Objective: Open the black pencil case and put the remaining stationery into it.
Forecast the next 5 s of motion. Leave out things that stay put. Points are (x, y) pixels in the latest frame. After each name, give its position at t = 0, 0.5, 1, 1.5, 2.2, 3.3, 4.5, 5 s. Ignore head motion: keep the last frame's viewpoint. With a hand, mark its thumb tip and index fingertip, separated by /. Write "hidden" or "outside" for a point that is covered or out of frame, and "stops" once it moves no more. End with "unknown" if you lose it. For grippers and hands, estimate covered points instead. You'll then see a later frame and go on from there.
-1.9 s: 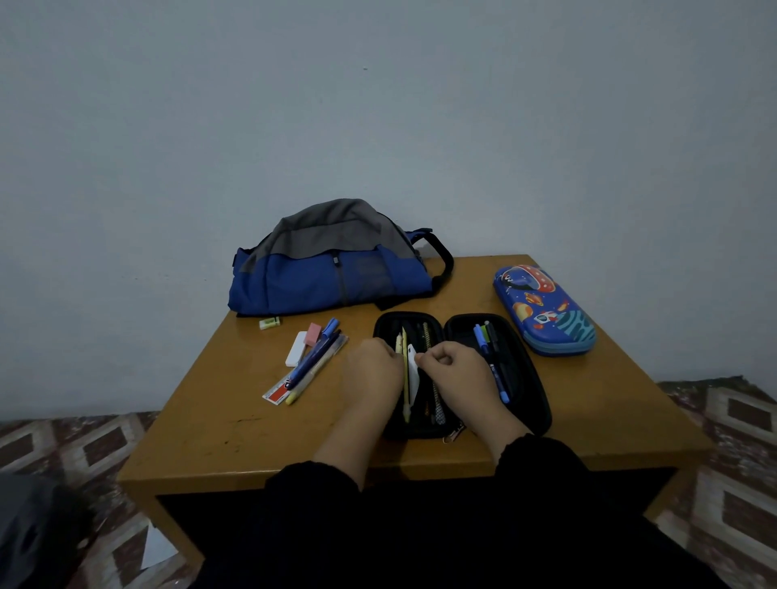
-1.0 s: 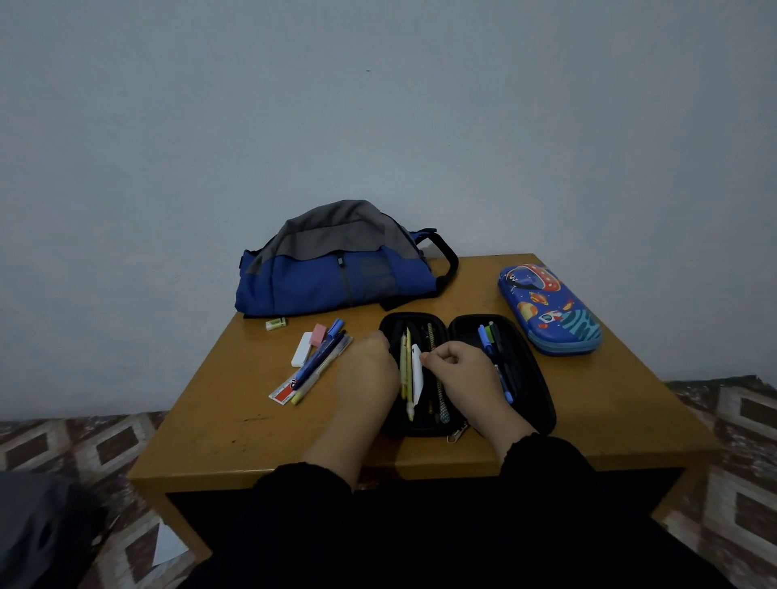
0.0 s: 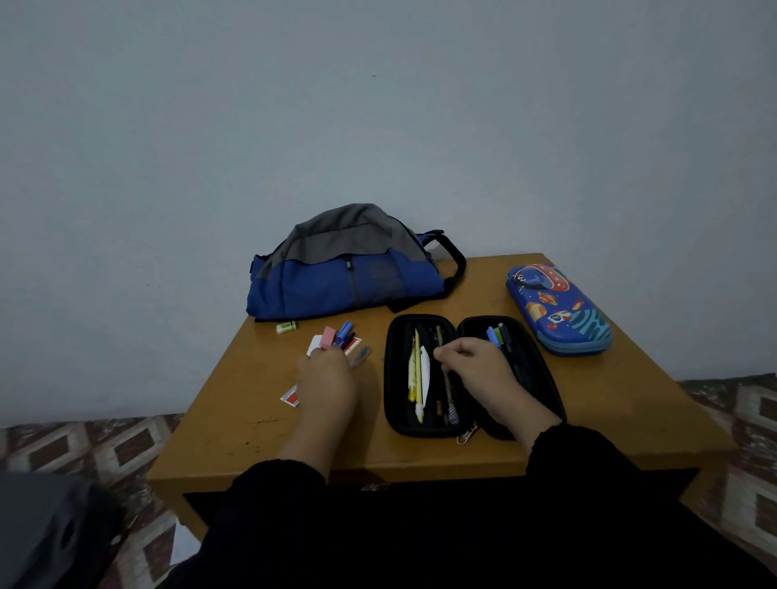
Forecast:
grey pen with yellow tip: (354, 362) (416, 310) (467, 320) (487, 328) (491, 350) (496, 371) stops
dark blue pen: (345, 341) (345, 341) (345, 341) (345, 341) (345, 341) (345, 341) (345, 341) (312, 379)
left hand: (341, 371)/(333, 354) (409, 299)/(416, 307) (455, 313)/(457, 311) (476, 334)/(485, 328) (491, 347)/(487, 327) (495, 334)/(486, 327) (483, 329)/(479, 324) (346, 336)/(345, 337)
right hand: (436, 345)/(434, 359) (530, 346)/(529, 350) (517, 352)/(517, 346) (518, 351)/(517, 344) (518, 352)/(517, 345) (506, 359)/(509, 332) (525, 349)/(515, 337) (532, 348)/(519, 343)

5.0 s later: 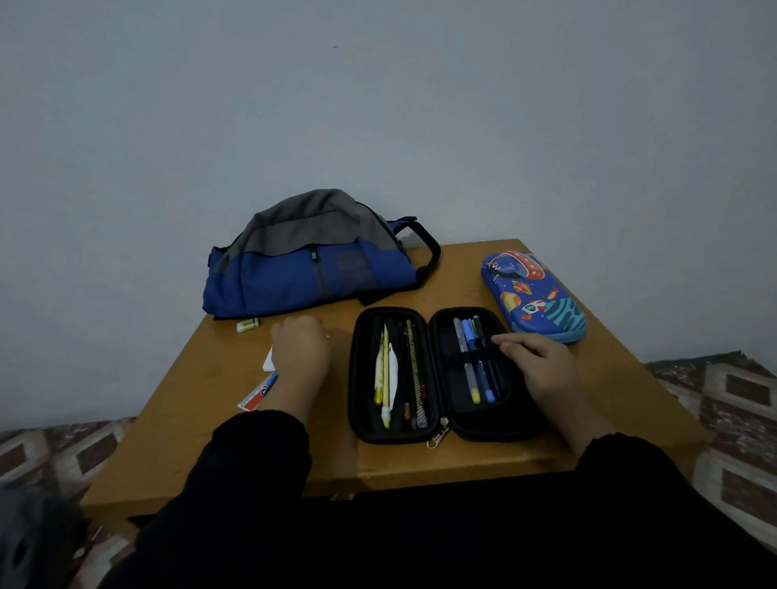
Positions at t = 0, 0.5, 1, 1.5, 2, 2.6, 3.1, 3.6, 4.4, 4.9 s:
dark blue pen: (268, 385) (349, 343) (427, 303) (447, 337) (459, 366) stops
light blue pen: (300, 348) (300, 348) (300, 348) (300, 348) (300, 348) (300, 348) (303, 359) (415, 286) (435, 311) (436, 321)
left hand: (311, 333)/(311, 334) (331, 293)/(330, 291) (408, 281)/(409, 279) (434, 310)/(433, 308) (442, 324)/(442, 324) (317, 318)/(318, 309) (331, 320)/(312, 331) (403, 253)/(396, 244) (422, 282)/(416, 264) (426, 297)/(421, 283)

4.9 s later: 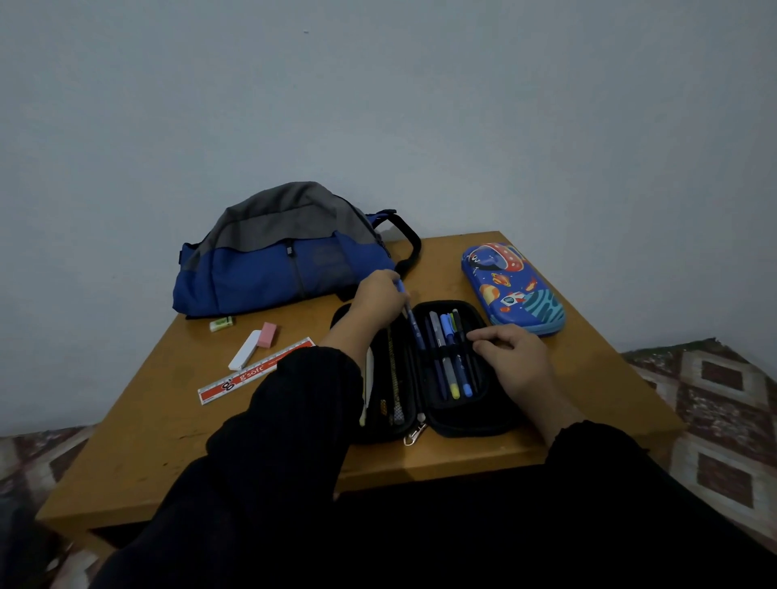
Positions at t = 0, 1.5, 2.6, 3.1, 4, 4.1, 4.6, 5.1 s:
light blue pen: (412, 316) (426, 358) (415, 325) stops
red and white ruler: (256, 370) (256, 370) (267, 363) (271, 373) (263, 388) (263, 387) (280, 345) (361, 355)
left hand: (405, 292)/(400, 277) (428, 330)/(421, 310) (269, 358)/(266, 351) (284, 368)/(265, 358) (280, 368)/(257, 359) (281, 368)/(257, 360) (273, 342)/(269, 347) (346, 334)/(345, 340)
right hand: (472, 339)/(465, 333) (473, 337)/(462, 329) (357, 347)/(379, 363) (374, 345)/(382, 360) (377, 343)/(384, 360) stops

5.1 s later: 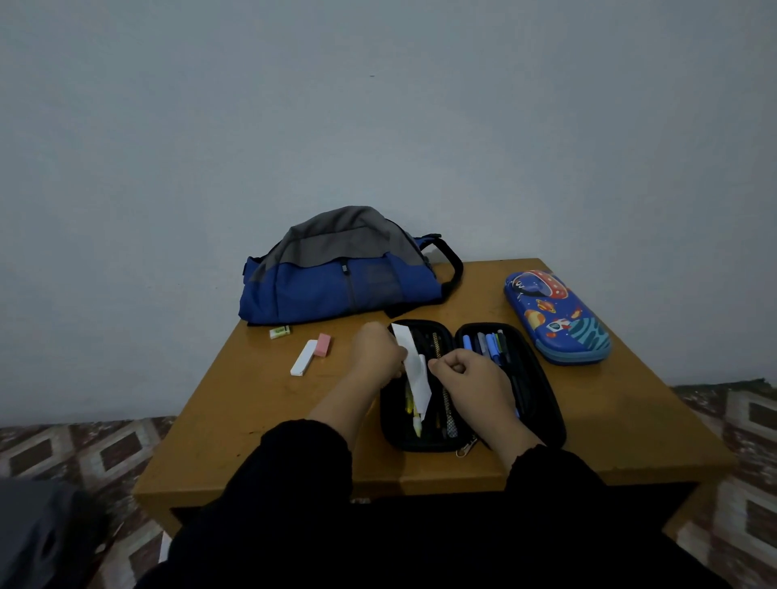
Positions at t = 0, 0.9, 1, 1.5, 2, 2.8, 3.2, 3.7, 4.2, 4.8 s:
red and white ruler: (414, 369) (442, 391) stops
white eraser: (303, 357) (303, 357) (303, 357) (332, 334) (417, 378) (416, 391) stops
pink eraser: (323, 345) (323, 345) (323, 345) (323, 345) (323, 345) (323, 345) (323, 345) (360, 330) (409, 336) (408, 335)
left hand: (399, 348)/(398, 354) (377, 338)/(381, 327) (333, 338)/(331, 325) (341, 336)/(331, 335) (411, 363)/(412, 368) (404, 378)/(396, 358) (364, 347)/(365, 341) (360, 326)/(355, 335) (396, 331)/(400, 322) (406, 326)/(396, 330)

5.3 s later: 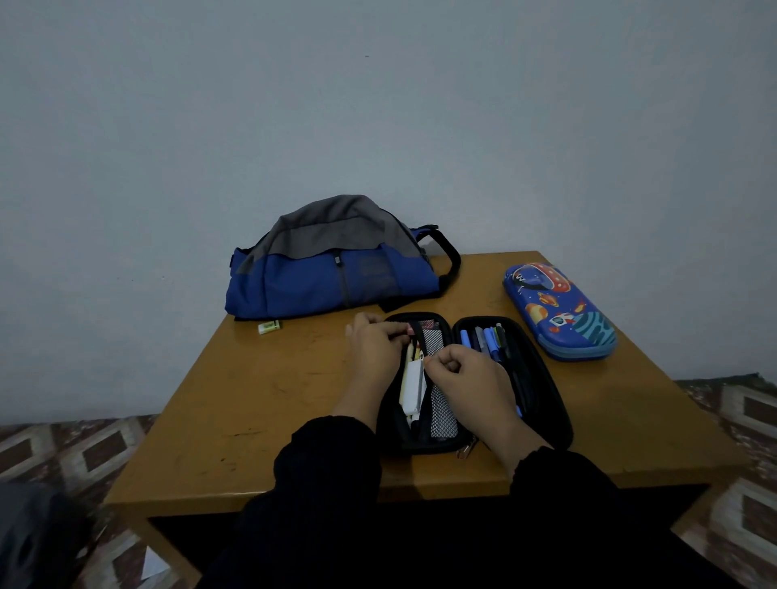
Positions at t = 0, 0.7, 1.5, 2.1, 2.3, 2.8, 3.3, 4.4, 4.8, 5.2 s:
small green and white eraser: (268, 327) (268, 327) (268, 327) (268, 327) (268, 327) (268, 327) (268, 327) (268, 327) (268, 327) (327, 327)
left hand: (403, 331)/(403, 319) (400, 331)/(402, 331) (395, 328)/(386, 333) (388, 320)/(384, 322) (391, 326)/(393, 320) (395, 326)/(395, 331) (404, 319)/(393, 331) (392, 324)/(398, 319) (309, 329)/(304, 316) (285, 335)/(289, 333)

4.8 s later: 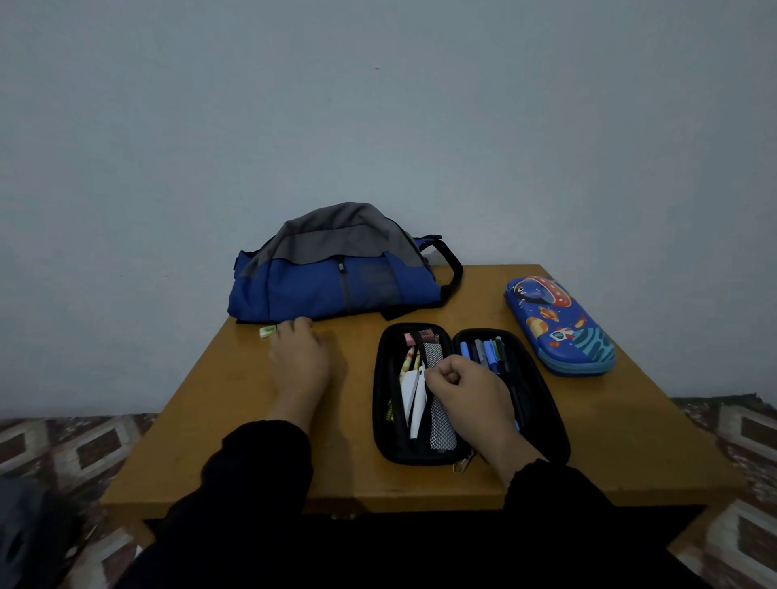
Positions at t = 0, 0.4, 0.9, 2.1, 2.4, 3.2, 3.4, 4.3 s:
small green and white eraser: (268, 330) (328, 333) (407, 337) (403, 352) (401, 349) (401, 349) (404, 348) hidden
left hand: (311, 334)/(306, 322) (286, 340)/(290, 338) (403, 330)/(403, 324) (387, 351)/(383, 344) (381, 345)/(383, 343) (385, 348)/(385, 341) (391, 347)/(395, 334) (393, 350)/(400, 343)
right hand: (429, 366)/(436, 386) (429, 365)/(433, 384) (431, 365)/(435, 385) (432, 360)/(431, 340) (432, 359)/(422, 350) (421, 341)/(408, 328) (422, 343)/(416, 326) (426, 348)/(407, 327)

